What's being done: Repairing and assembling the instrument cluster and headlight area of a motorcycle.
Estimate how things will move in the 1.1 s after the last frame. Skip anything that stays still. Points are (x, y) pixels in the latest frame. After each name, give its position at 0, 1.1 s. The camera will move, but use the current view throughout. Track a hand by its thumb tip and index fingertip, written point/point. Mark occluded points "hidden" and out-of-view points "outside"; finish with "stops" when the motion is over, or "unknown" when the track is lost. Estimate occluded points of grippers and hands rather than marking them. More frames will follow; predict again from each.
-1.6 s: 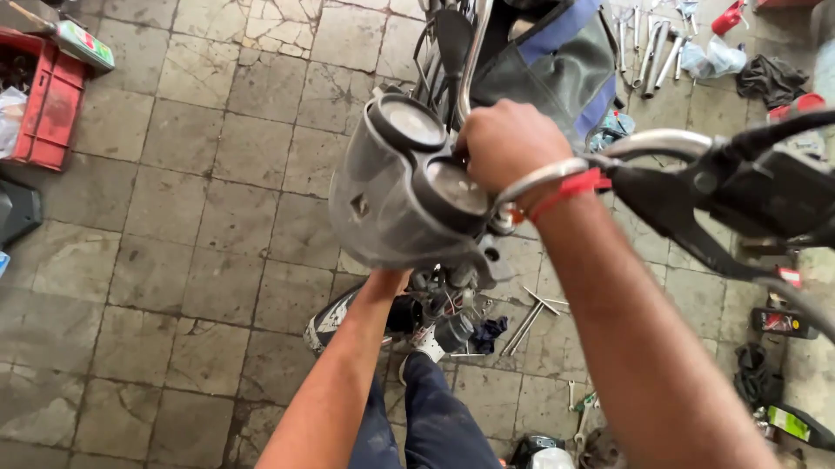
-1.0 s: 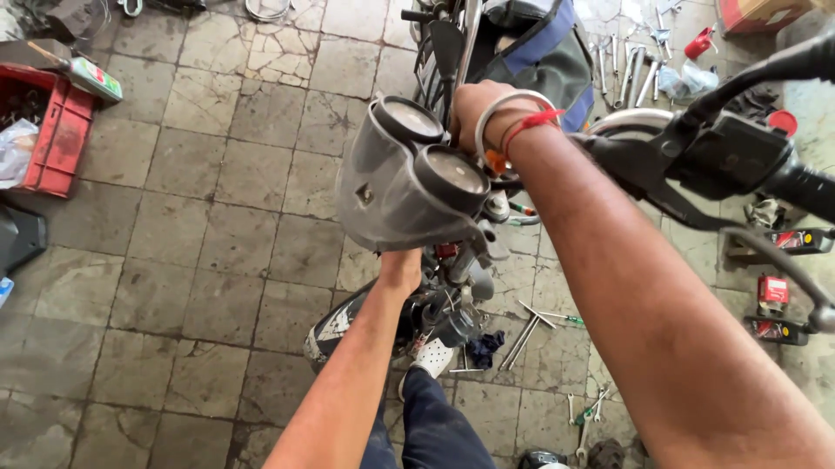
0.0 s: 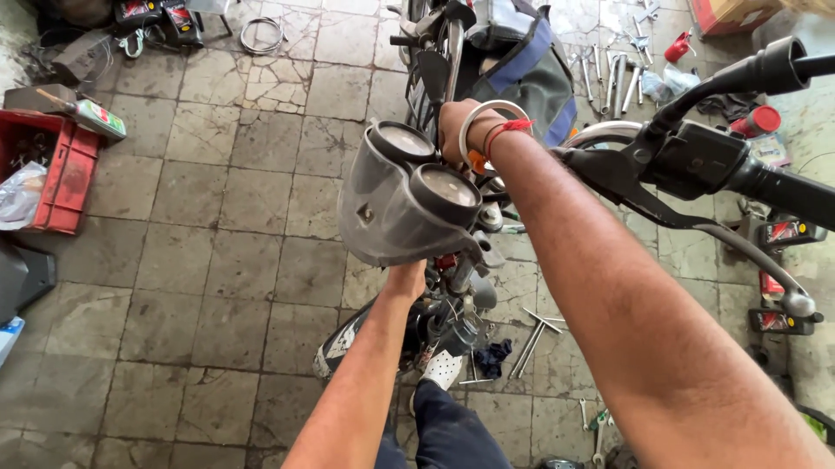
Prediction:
left hand: (424, 238)/(415, 217) (420, 252)/(420, 242)
right hand: (457, 157)/(454, 151) (571, 341)/(579, 331)

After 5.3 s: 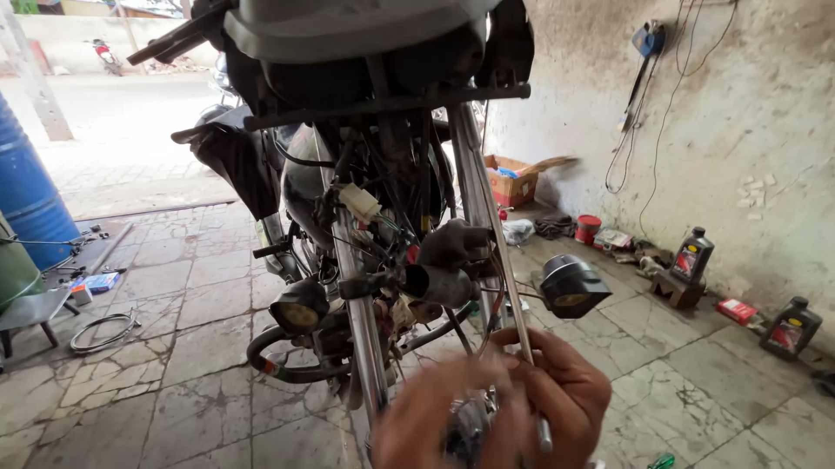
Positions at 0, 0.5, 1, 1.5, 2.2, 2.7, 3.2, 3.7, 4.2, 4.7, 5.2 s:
steel T-handle socket wrench: (517, 313) (501, 260) (505, 262) (512, 265) (516, 268) (504, 256) (493, 249) (502, 293) (511, 297) (507, 273) (500, 284)
right hand: (518, 362)/(508, 335) (513, 356)/(500, 330) (524, 343)/(514, 313) (529, 334)/(515, 309) (529, 333)/(522, 317) (506, 311)/(496, 296) (500, 302)/(497, 289) (530, 347)/(537, 338) (537, 338)/(511, 342) (524, 343)/(520, 326) (520, 356)/(531, 340)

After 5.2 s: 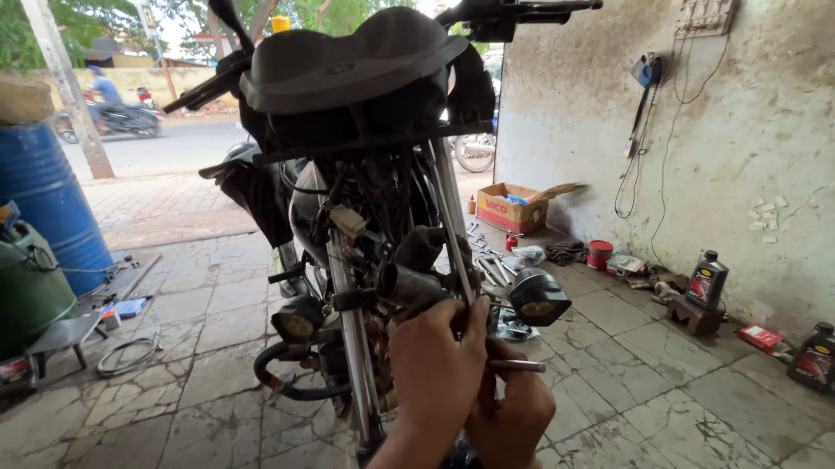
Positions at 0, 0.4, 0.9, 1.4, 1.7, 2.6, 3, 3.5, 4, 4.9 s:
steel T-handle socket wrench: (465, 287) (461, 276) (453, 280) (451, 279) (453, 280) (444, 282) (461, 290) (453, 285) (477, 274) (465, 282)
left hand: (489, 301)/(467, 325) (478, 288)/(465, 320) (468, 293)/(456, 335) (469, 295)/(454, 338) (471, 300)/(460, 339) (421, 340)/(440, 342) (459, 334)/(453, 340) (453, 315)/(472, 353) (462, 349)/(448, 362) (420, 323)/(454, 361)
right hand: (487, 356)/(497, 340) (533, 348)/(474, 379) (482, 368)/(475, 363) (466, 369)/(460, 371) (465, 357)/(462, 349) (432, 345)/(455, 333) (473, 348)/(484, 344) (455, 387)/(469, 368) (494, 312)/(468, 301) (476, 363)/(484, 346)

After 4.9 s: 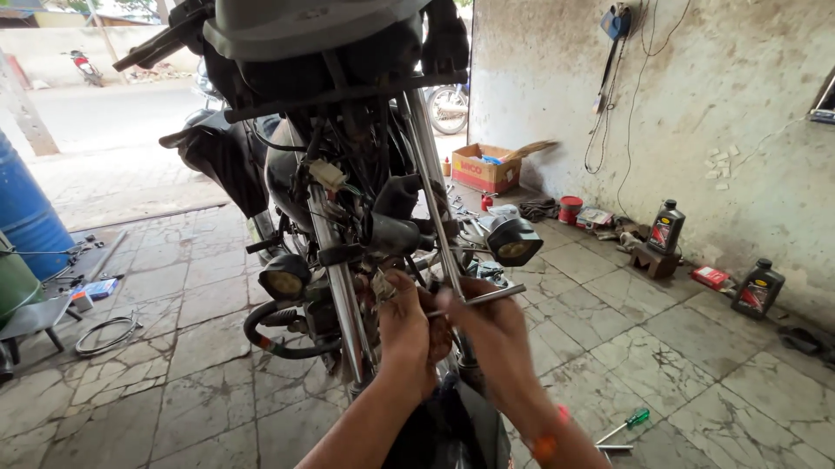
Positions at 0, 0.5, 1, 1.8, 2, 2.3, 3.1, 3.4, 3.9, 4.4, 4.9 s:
left hand: (398, 275)/(432, 309) (403, 297)/(404, 301) (396, 290)/(421, 317) (393, 286)/(429, 317) (390, 277)/(428, 317) (396, 274)/(439, 313) (404, 283)/(440, 314) (399, 285)/(429, 307) (414, 287)/(423, 307) (426, 270)/(441, 300) (439, 256)/(460, 285)
right hand: (452, 306)/(459, 292) (428, 299)/(440, 291) (463, 327)/(487, 302) (423, 298)/(459, 277) (453, 312)/(479, 291) (458, 283)/(443, 294) (474, 301)/(470, 277) (424, 300)/(424, 290) (452, 278)/(462, 262) (430, 312)/(434, 302) (443, 335)/(449, 288)

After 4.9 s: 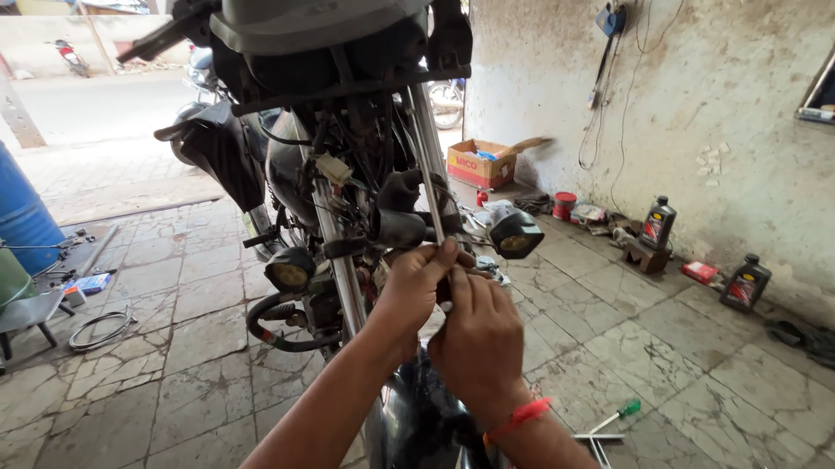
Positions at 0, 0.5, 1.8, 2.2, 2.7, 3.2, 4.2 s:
left hand: (448, 239)/(467, 269) (450, 229)/(462, 254) (440, 220)/(456, 232) (436, 208)/(458, 227) (439, 215)/(459, 222) (439, 216)/(451, 219) (434, 209)/(446, 219)
right hand: (451, 318)/(458, 271) (481, 289)/(451, 295) (490, 308)/(491, 298) (462, 283)/(459, 280) (487, 309)/(486, 312) (499, 291)/(467, 305) (458, 291)/(471, 279)

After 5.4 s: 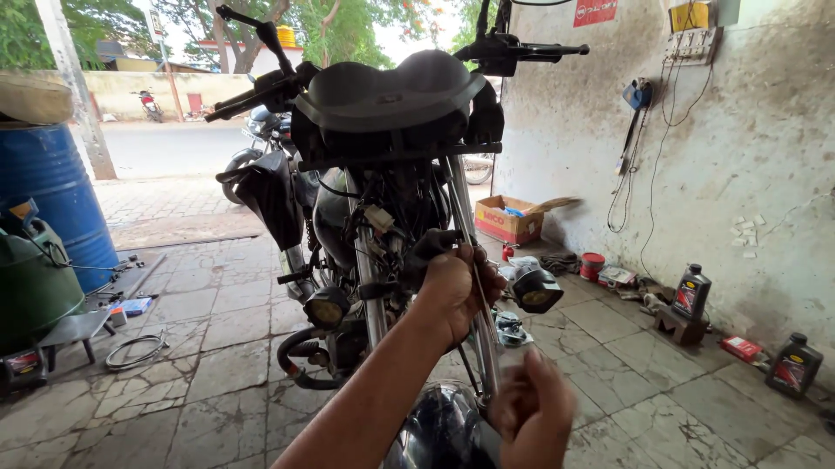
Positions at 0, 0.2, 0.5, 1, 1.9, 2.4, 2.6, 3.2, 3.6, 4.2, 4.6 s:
steel T-handle socket wrench: (476, 276) (475, 278) (472, 280) (471, 278) (469, 275) (479, 284) (473, 266) (461, 268) (478, 289) (498, 300) (486, 284)
left hand: (467, 252)/(481, 259) (467, 252)/(480, 258) (467, 249)/(476, 258) (466, 247)/(471, 256) (464, 258)/(463, 251) (462, 252)/(477, 256) (483, 267)/(505, 289) (469, 265)/(483, 284) (473, 271)/(489, 285) (505, 291)/(524, 308) (495, 283)/(512, 293)
right hand: (520, 358)/(520, 355) (494, 337)/(475, 335) (508, 350)/(509, 349) (480, 340)/(487, 330) (485, 344)/(497, 327) (488, 335)/(480, 319) (487, 332)/(495, 289) (501, 339)/(478, 340) (509, 339)/(491, 340) (518, 365)/(524, 324) (536, 331)/(518, 357)

